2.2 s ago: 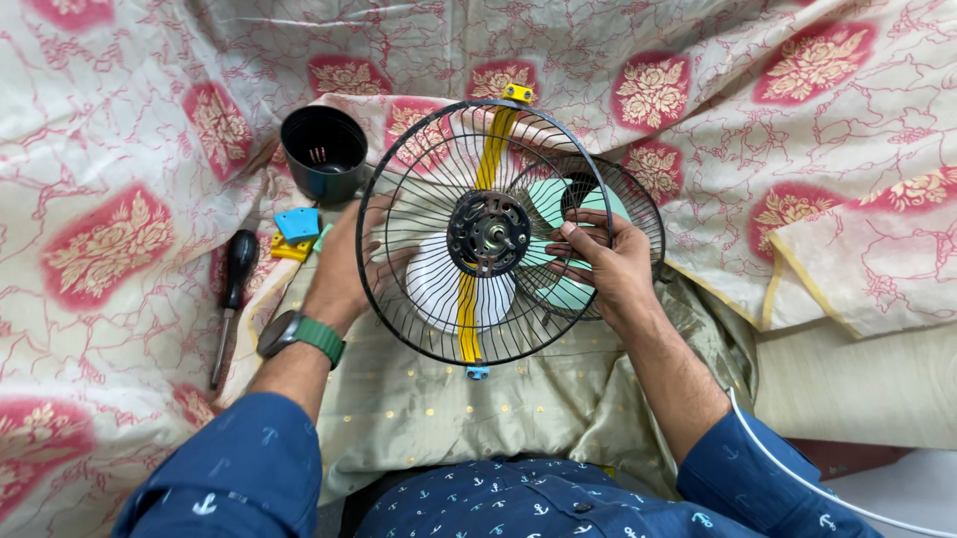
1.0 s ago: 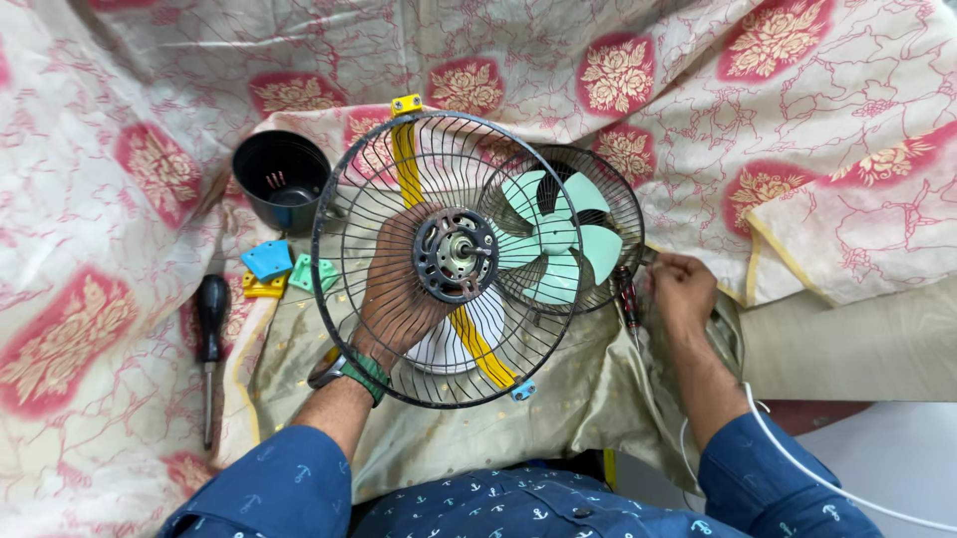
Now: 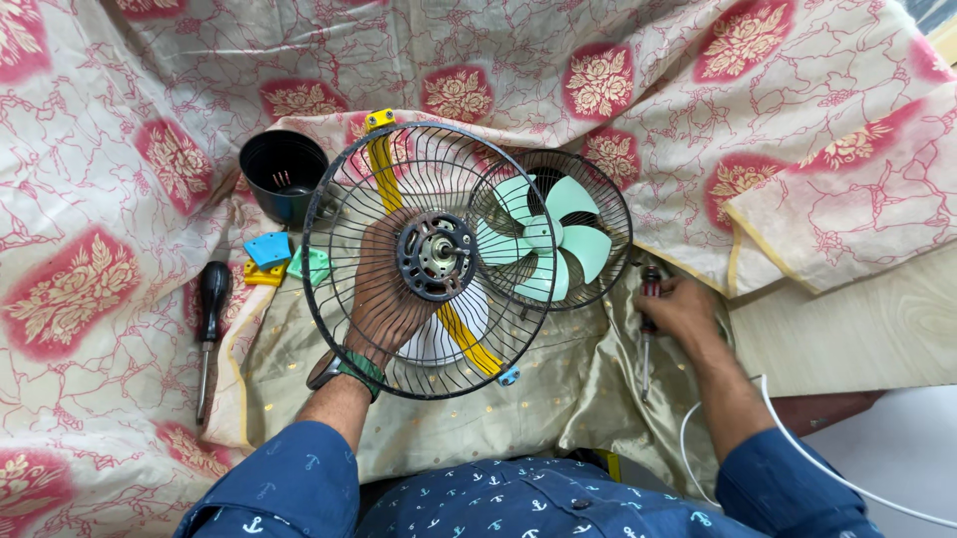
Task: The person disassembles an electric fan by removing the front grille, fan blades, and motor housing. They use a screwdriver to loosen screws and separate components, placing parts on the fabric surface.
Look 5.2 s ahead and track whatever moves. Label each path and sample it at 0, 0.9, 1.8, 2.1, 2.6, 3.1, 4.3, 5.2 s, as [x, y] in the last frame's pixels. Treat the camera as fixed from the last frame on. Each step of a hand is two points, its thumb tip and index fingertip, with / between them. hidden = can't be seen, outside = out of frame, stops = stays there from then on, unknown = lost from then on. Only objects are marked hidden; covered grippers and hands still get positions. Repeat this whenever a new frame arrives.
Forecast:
red and black screwdriver: [649, 314] [594, 201] [531, 218] [531, 221] [522, 230] [529, 233] [519, 248] [513, 257]
right hand: [639, 306]/[657, 300] [611, 198]/[627, 168] [555, 212]/[581, 177] [554, 213]/[579, 180] [540, 226]/[562, 193] [551, 214]/[566, 209] [537, 218]/[550, 225] [545, 243]/[539, 220]

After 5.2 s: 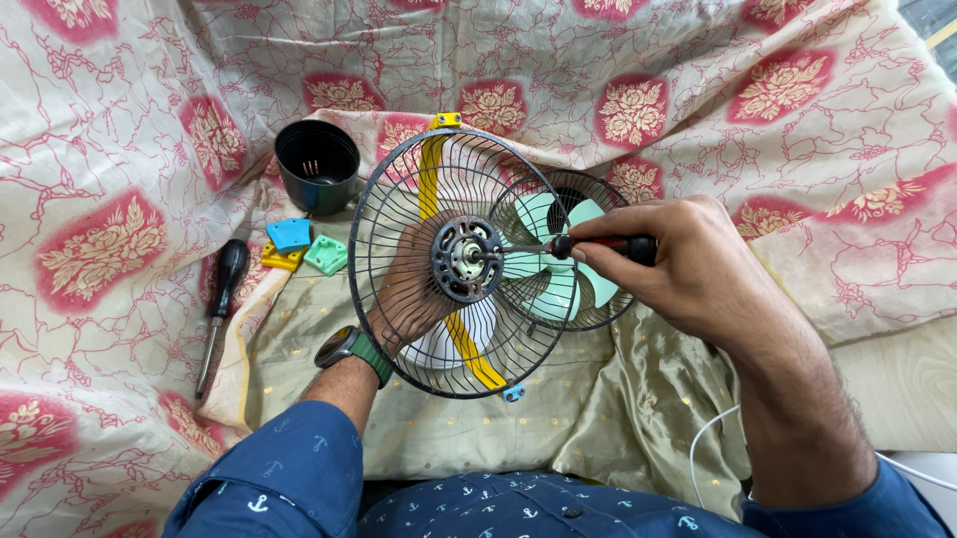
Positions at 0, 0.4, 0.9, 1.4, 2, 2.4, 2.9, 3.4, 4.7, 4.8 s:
metal fan motor: [468, 257] [464, 255] [467, 256] [467, 257] [466, 257] [469, 255] [464, 255] [468, 256] [455, 270] [439, 277]
left hand: [483, 296]/[457, 219] [483, 295]/[455, 216] [480, 297]/[456, 217] [483, 298]/[457, 217] [480, 294]/[456, 218] [482, 294]/[453, 215] [484, 300]/[455, 217] [488, 296]/[455, 216] [470, 311]/[438, 235] [458, 316]/[420, 242]
right hand: [583, 251]/[578, 230] [586, 254]/[600, 190] [586, 216]/[595, 248] [582, 246]/[587, 227] [598, 233]/[604, 246] [588, 249]/[595, 204] [568, 240]/[590, 195] [583, 249]/[577, 207] [614, 253]/[591, 214] [616, 257]/[596, 219]

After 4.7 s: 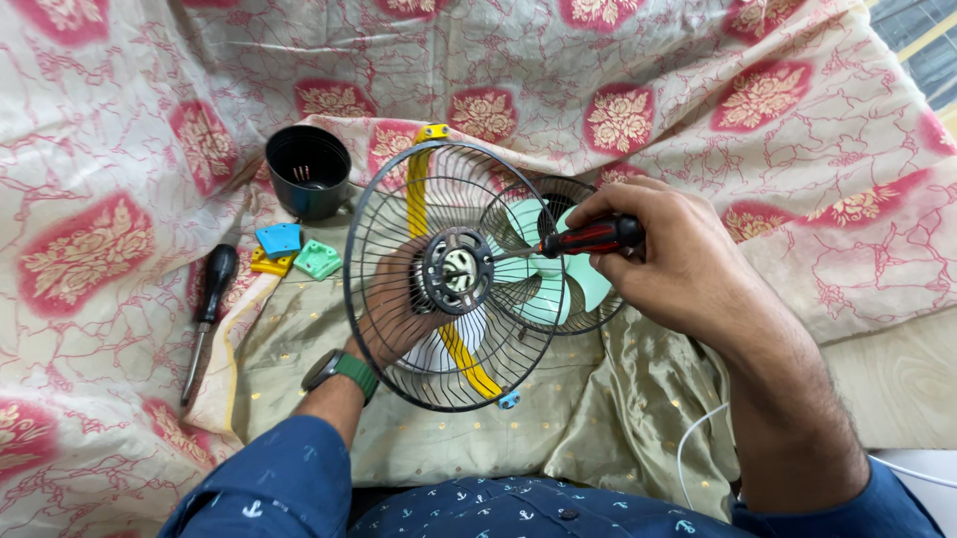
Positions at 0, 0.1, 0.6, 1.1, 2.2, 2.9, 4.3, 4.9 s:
black wire fan grille on yellow arm with white base: [458, 272] [451, 278] [443, 299] [456, 316] stops
metal fan motor: [446, 275] [430, 282] [398, 279] [345, 288] [316, 311] [374, 262] [388, 250] [384, 257]
red and black screwdriver: [570, 242] [569, 245] [580, 256] [576, 250] [582, 236] [619, 210] [626, 252] [607, 266]
left hand: [461, 317]/[429, 240] [449, 321]/[411, 248] [433, 311]/[389, 249] [374, 293]/[345, 278] [335, 279]/[312, 315] [397, 247]/[361, 267] [388, 254]/[351, 272] [381, 378]/[379, 367]
right hand: [601, 259]/[578, 220] [603, 263]/[584, 225] [605, 280]/[594, 247] [605, 271]/[592, 236] [628, 265]/[608, 235] [653, 256]/[624, 229] [608, 268]/[596, 270] [566, 286]/[588, 293]

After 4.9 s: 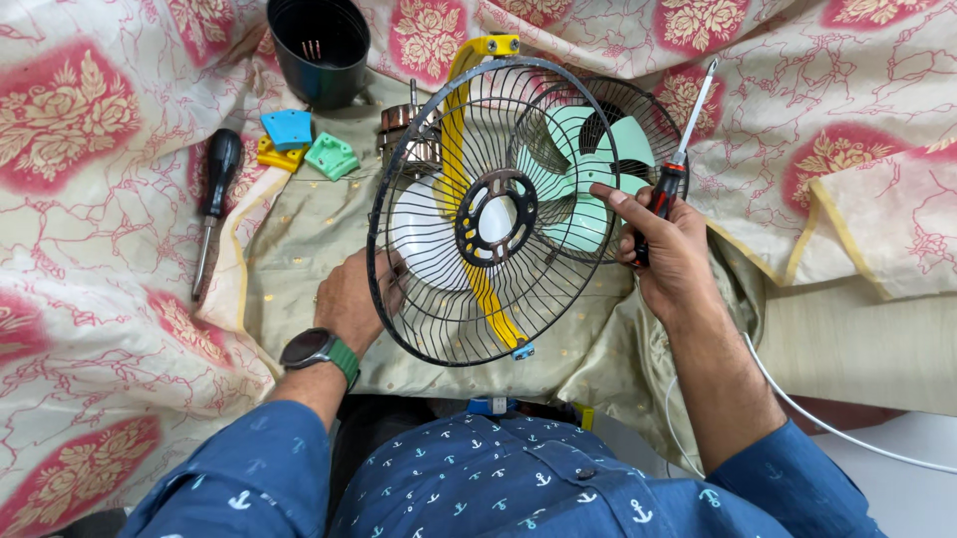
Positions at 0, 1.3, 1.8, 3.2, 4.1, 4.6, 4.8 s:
black wire fan grille on yellow arm with white base: [495, 217] [495, 217] [487, 213] [514, 188] [545, 80] [535, 108] [521, 123]
red and black screwdriver: [673, 176] [651, 173] [649, 173] [669, 171] [703, 107] [686, 128] [668, 135]
left hand: [400, 282]/[398, 270] [321, 144]/[366, 153] [418, 126]/[420, 93] [493, 283]/[496, 288] [494, 184]/[491, 180] [490, 202]/[485, 197] [486, 225]/[481, 193]
right hand: [619, 197]/[643, 207] [600, 195]/[611, 183] [591, 201]/[617, 215] [617, 188]/[619, 192] [657, 114]/[653, 123] [641, 139]/[634, 149] [629, 149]/[623, 157]

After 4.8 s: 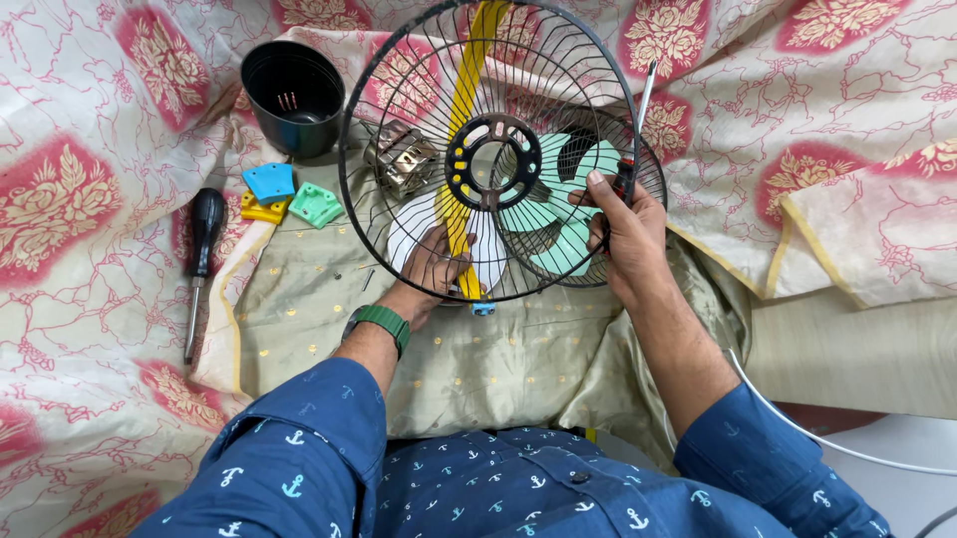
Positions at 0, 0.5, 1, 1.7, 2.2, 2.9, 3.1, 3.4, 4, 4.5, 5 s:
black wire fan grille on yellow arm with white base: [492, 161] [489, 180] [492, 192] [497, 232] [499, 200] [485, 172] [480, 155] [480, 128] [475, 137] [488, 105] [463, 71]
red and black screwdriver: [630, 163] [621, 177] [620, 186] [621, 200] [623, 181] [619, 167] [619, 147] [616, 129] [608, 141] [627, 136] [543, 247]
left hand: [469, 257]/[462, 226] [461, 281]/[453, 238] [433, 258]/[436, 249] [415, 179]/[384, 124] [341, 153]/[408, 180] [372, 90]/[405, 126] [362, 78]/[398, 107] [367, 48]/[396, 74] [357, 193]/[309, 168] [468, 222]/[484, 223] [470, 197]/[487, 202]
right hand: [595, 178]/[591, 185] [588, 196]/[586, 209] [593, 200]/[589, 216] [613, 203]/[596, 228] [607, 185]/[597, 213] [588, 181]/[586, 188] [586, 166]/[587, 169] [583, 147]/[587, 148] [574, 156]/[580, 158] [605, 141]/[602, 152] [552, 251]/[520, 251]

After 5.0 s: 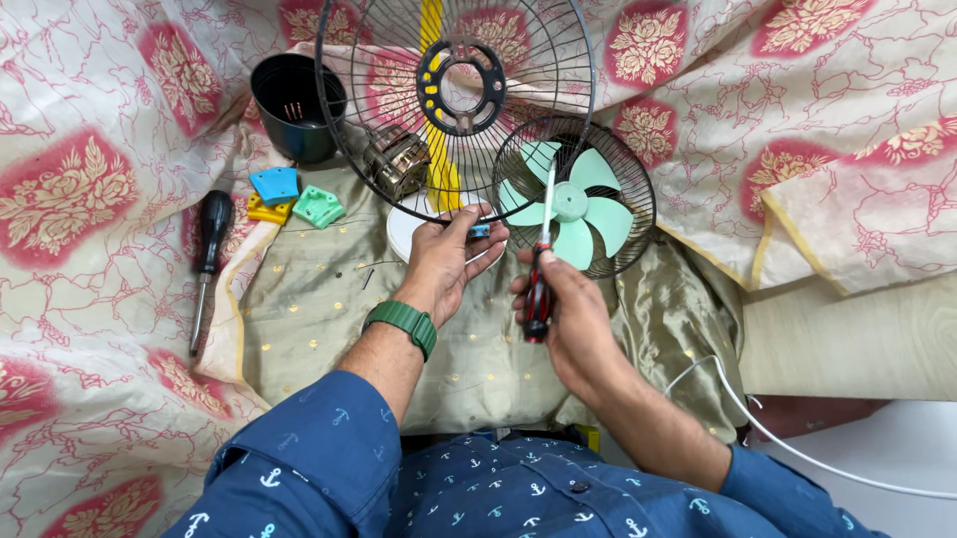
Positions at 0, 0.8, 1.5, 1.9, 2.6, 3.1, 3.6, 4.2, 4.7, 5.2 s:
black wire fan grille on yellow arm with white base: [461, 85] [460, 89] [464, 94] [469, 99] [484, 109] [484, 111] [479, 109] [481, 110] [503, 123] [508, 129]
red and black screwdriver: [543, 254] [495, 316] [503, 319] [503, 317] [515, 311] [520, 314] [519, 311] [522, 314] [546, 317] [552, 315]
left hand: [470, 207]/[487, 212] [465, 210]/[482, 215] [461, 216]/[480, 221] [464, 220]/[482, 226] [471, 227]/[486, 232] [472, 227]/[489, 233] [472, 226]/[490, 232] [477, 226]/[491, 232] [492, 233]/[505, 238] [491, 239]/[504, 248]
right hand: [551, 257]/[520, 258] [510, 296]/[472, 302] [514, 291]/[475, 307] [511, 291]/[477, 309] [515, 288]/[495, 309] [523, 291]/[478, 295] [523, 280]/[480, 291] [521, 283]/[484, 301] [533, 307]/[518, 315] [543, 314]/[533, 305]

